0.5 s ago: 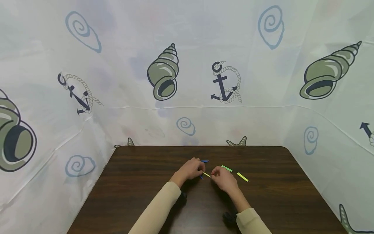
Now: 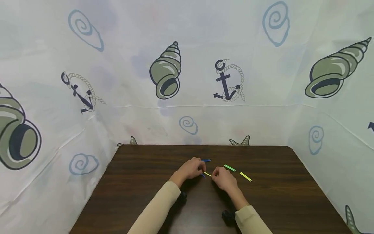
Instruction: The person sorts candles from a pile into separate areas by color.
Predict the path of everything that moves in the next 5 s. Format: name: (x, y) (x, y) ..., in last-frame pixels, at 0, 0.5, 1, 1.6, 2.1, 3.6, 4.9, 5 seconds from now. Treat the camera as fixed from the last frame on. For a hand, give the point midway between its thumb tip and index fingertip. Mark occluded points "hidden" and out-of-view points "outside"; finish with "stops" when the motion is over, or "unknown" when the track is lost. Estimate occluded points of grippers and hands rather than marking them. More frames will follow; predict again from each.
thin yellow candle: (209, 175) (214, 177) (219, 179) (225, 179) (232, 180) (244, 180) (242, 177) (242, 176)
thin blue candle: (203, 175) (205, 176) (205, 175) (206, 174) (207, 173) (207, 164) stops
left hand: (199, 172) (199, 173) (198, 173) (199, 173) (200, 171) (200, 164) (197, 162) (196, 162)
right hand: (208, 177) (214, 179) (219, 181) (225, 183) (232, 184) (245, 184) (240, 180) (239, 180)

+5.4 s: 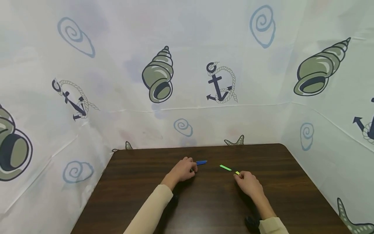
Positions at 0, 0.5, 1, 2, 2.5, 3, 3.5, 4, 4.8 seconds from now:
thin green candle: (192, 174) (192, 174) (195, 176) (204, 180) (205, 181) (204, 181) (204, 181) (205, 182) (215, 172)
left hand: (190, 172) (188, 173) (191, 176) (196, 179) stops
right hand: (232, 179) (231, 179) (228, 180) (210, 180) (203, 182) (202, 182) (203, 181) (204, 183) (216, 174)

